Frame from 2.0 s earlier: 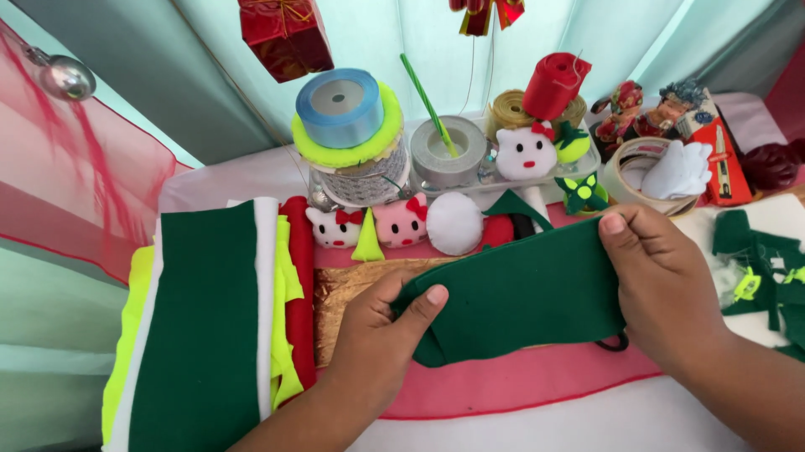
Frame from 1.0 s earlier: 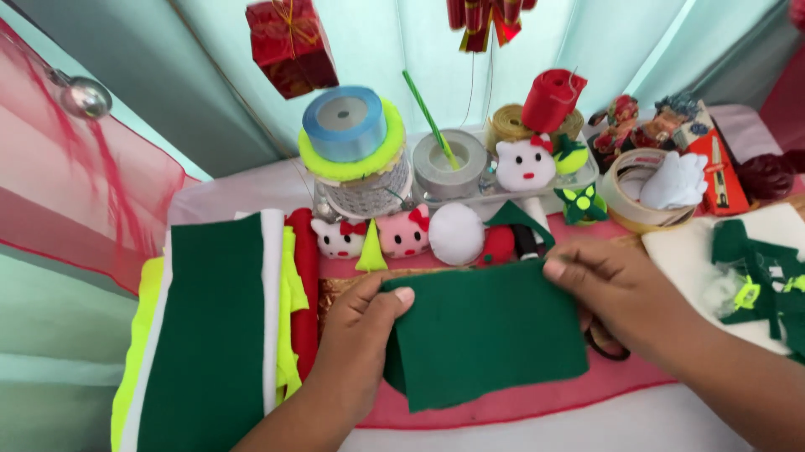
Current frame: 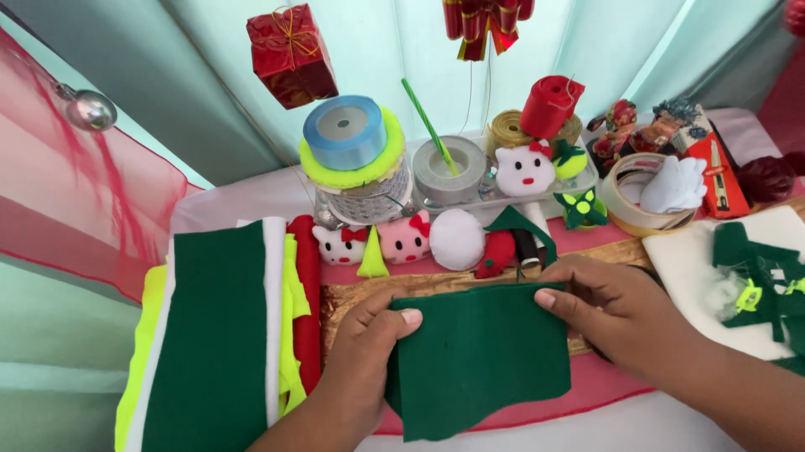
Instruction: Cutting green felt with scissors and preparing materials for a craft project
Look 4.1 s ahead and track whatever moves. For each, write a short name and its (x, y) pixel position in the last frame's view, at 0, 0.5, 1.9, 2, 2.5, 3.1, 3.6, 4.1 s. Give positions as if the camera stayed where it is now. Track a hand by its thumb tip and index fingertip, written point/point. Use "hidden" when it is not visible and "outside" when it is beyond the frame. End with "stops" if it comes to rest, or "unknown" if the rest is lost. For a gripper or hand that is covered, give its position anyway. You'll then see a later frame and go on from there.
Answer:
green felt stocking cutout: (478, 355) (501, 313) (467, 380) (465, 381) (489, 392) (489, 392) (500, 371) (515, 437)
black thread spool: (527, 249) (527, 249) (527, 249) (527, 249) (529, 249) (483, 345) (480, 395) (487, 426)
pointed green felt scrap: (521, 226) (521, 226) (521, 226) (521, 226) (521, 226) (521, 226) (535, 239) (775, 391)
left hand: (415, 314)/(420, 306) (418, 295)/(418, 321) (412, 375)/(395, 367) (413, 359)/(396, 349) (454, 330)/(445, 337) (493, 363)/(478, 344) (482, 408)/(467, 383) (487, 440)/(484, 411)
right hand: (542, 294)/(538, 302) (587, 249)/(573, 241) (532, 312)/(542, 301) (536, 290)/(545, 281) (547, 252)/(539, 240) (525, 319)/(504, 316) (554, 242)/(569, 242) unknown

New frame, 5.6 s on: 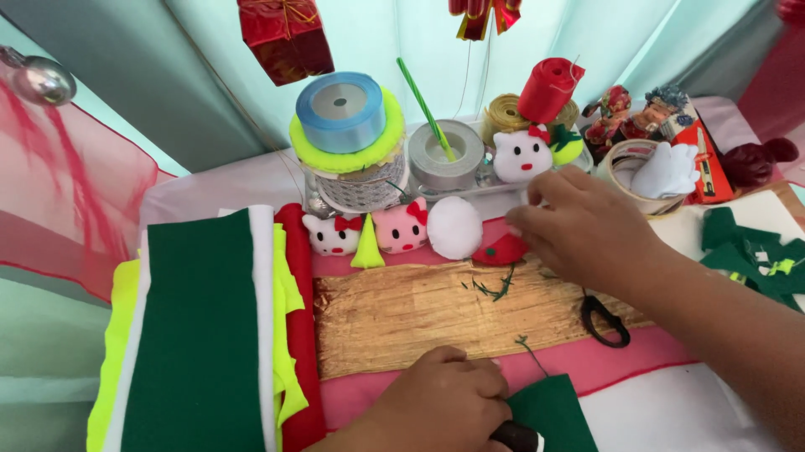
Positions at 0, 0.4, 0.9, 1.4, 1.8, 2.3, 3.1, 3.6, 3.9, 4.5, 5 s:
black thread spool: (516, 437) (515, 433) (514, 430) (513, 419) (509, 417) (500, 408) stops
red felt piece with green dot: (502, 250) (500, 250) (503, 225) (504, 230) (548, 208) (489, 302) (517, 198) (472, 303) (521, 193) (501, 207) (501, 207)
left hand: (510, 451)/(495, 420) (511, 449)/(496, 416) (511, 449)/(501, 418) (515, 444)/(511, 408) (512, 441)/(509, 406) (470, 317)/(471, 294) (457, 314)/(459, 309) (481, 332)/(485, 330) (474, 326)/(478, 333) (452, 296)/(457, 306) (448, 293)/(451, 306)
right hand: (522, 231)/(514, 218) (515, 257)/(507, 235) (523, 236)/(505, 221) (530, 233)/(515, 219) (558, 226)/(547, 194) (511, 312)/(499, 294) (539, 217)/(536, 208) (504, 317)/(510, 316) (547, 230)/(551, 206) (504, 255)/(495, 242) (496, 245)/(500, 244)

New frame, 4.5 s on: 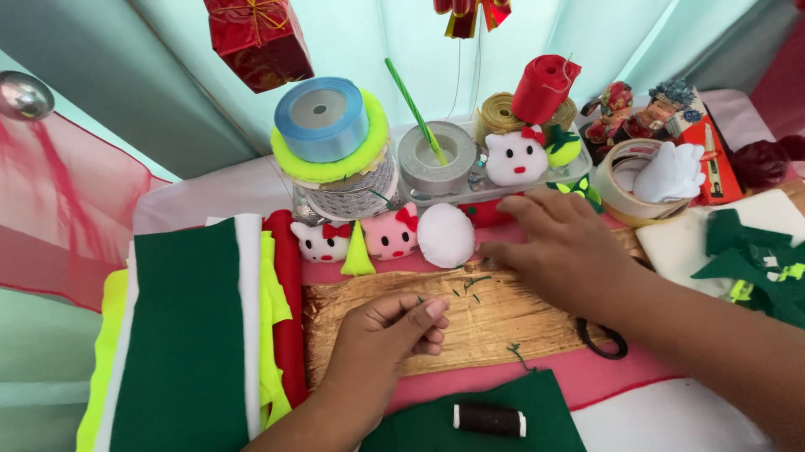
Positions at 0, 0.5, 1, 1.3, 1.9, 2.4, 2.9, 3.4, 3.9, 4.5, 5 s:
small green felt trimmings: (472, 284) (472, 286) (467, 286) (468, 286) (468, 274) (486, 282) (485, 281) (503, 274) (499, 273) (497, 276) (503, 259)
right hand: (499, 260)/(488, 246) (490, 250)/(494, 249) (466, 266)/(468, 262) (465, 266)/(470, 263) (460, 294)/(453, 290) (500, 271)/(477, 264) (486, 289)/(468, 273) (509, 263)/(491, 247) (512, 265)/(480, 242) (503, 281)/(480, 254) (510, 253)/(487, 235)

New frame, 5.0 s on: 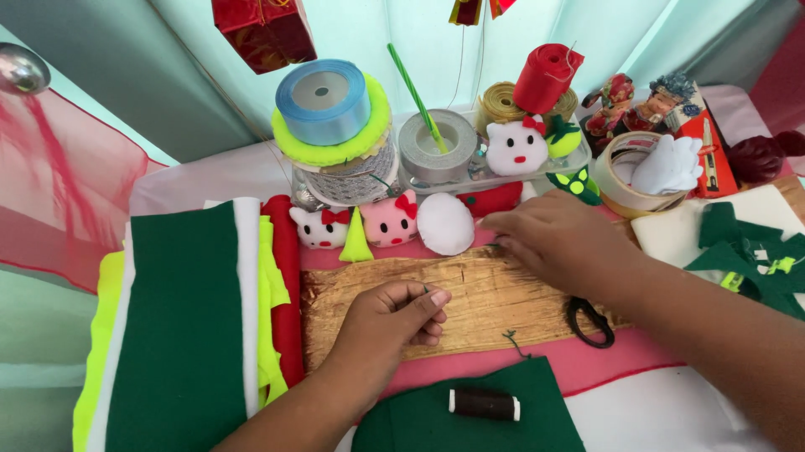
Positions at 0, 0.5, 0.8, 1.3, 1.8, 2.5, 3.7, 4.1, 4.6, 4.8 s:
small green felt trimmings: (501, 247) (502, 243) (495, 261) (490, 250) (482, 254) (501, 240) (526, 269) (535, 263) (507, 334) (505, 327)
left hand: (444, 295)/(446, 307) (444, 294)/(448, 305) (444, 293)/(443, 310) (446, 296)/(444, 312) (446, 295)/(446, 312) (448, 298)/(452, 305) (446, 305)/(455, 292) stops
right hand: (508, 242)/(486, 224) (519, 244)/(493, 220) (507, 261)/(480, 242) (505, 247)/(481, 233) (496, 249)/(473, 240) (519, 242)/(490, 227) (549, 270)/(514, 265) (542, 265)/(517, 250) (522, 334)/(493, 326) (517, 350)/(486, 339)

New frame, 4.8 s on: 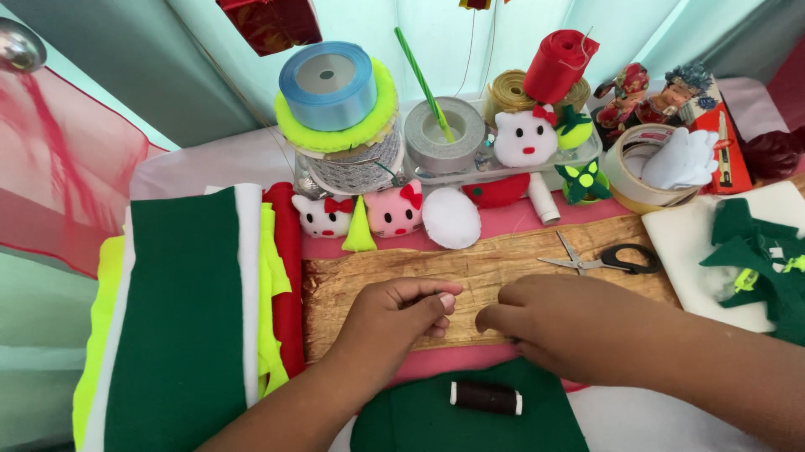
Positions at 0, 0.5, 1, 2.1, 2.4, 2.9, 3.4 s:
green felt stocking cutout: (470, 418) (470, 418) (470, 418) (470, 418) (534, 402) (512, 360) (526, 373)
black thread spool: (485, 398) (485, 398) (485, 398) (496, 401) (488, 400) (471, 349) (492, 365)
small green felt trimmings: (510, 321) (506, 303) (484, 305) hidden hidden hidden hidden
black-handled scissors: (591, 262) (591, 262) (591, 262) (591, 262) (591, 262) (585, 277) (557, 257)
left hand: (449, 300)/(461, 286) (458, 309)/(467, 287) (468, 337)/(463, 253) (493, 382)/(509, 348) (483, 421)/(523, 348) (479, 374)/(498, 284) (488, 387)/(513, 291)
right hand: (521, 345)/(489, 333) (516, 305)/(498, 296) (483, 319)/(467, 307) (787, 189)/(790, 155) (648, 247)/(648, 242) (690, 296)/(647, 311) (524, 312)/(520, 309)

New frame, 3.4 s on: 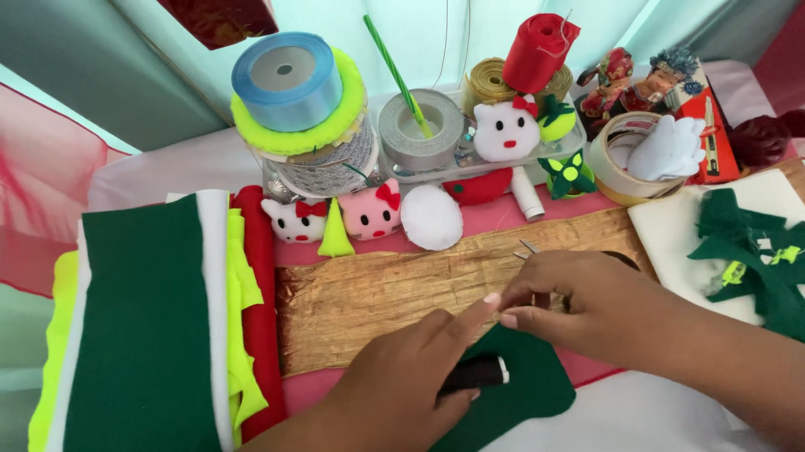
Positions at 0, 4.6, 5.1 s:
green felt stocking cutout: (509, 383) (447, 373) (419, 341)
right hand: (507, 317)/(504, 313) outside (728, 192)/(708, 187)

